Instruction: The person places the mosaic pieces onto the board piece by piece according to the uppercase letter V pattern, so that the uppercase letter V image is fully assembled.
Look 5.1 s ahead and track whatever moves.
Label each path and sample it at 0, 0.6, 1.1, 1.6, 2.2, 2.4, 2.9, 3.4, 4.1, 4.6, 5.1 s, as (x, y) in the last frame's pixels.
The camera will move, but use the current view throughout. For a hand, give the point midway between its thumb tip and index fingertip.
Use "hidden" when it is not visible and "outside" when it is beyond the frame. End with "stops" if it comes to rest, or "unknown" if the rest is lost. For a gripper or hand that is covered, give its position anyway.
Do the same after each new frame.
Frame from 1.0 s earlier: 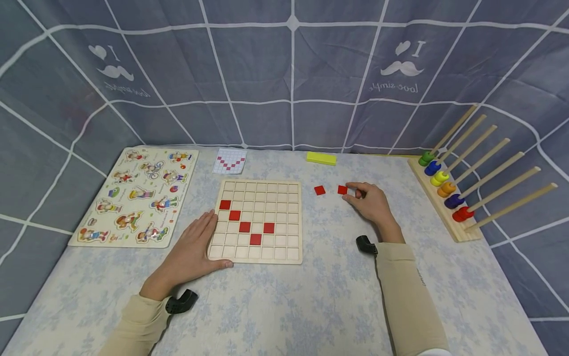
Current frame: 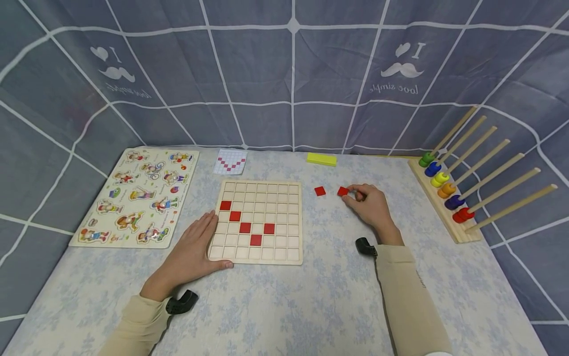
red square mosaic tile: (342, 192) (332, 193) (307, 202) (284, 216) stops
right hand: (343, 194) (332, 196) (307, 205) (284, 218) (282, 219) (282, 219) (281, 219) (281, 218) (318, 190) stops

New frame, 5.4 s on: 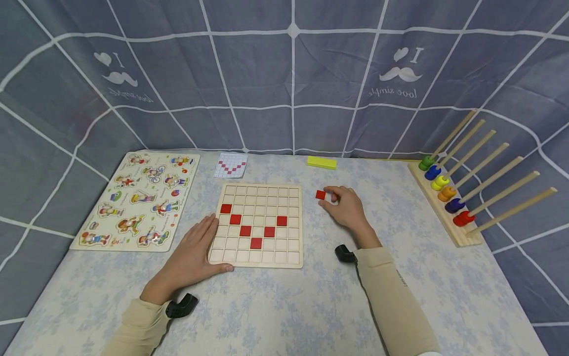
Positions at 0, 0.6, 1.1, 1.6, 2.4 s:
red square mosaic tile: (320, 195) (319, 198) (313, 199) (299, 206) (293, 210)
right hand: (319, 195) (319, 199) (312, 202) (298, 208) (293, 212)

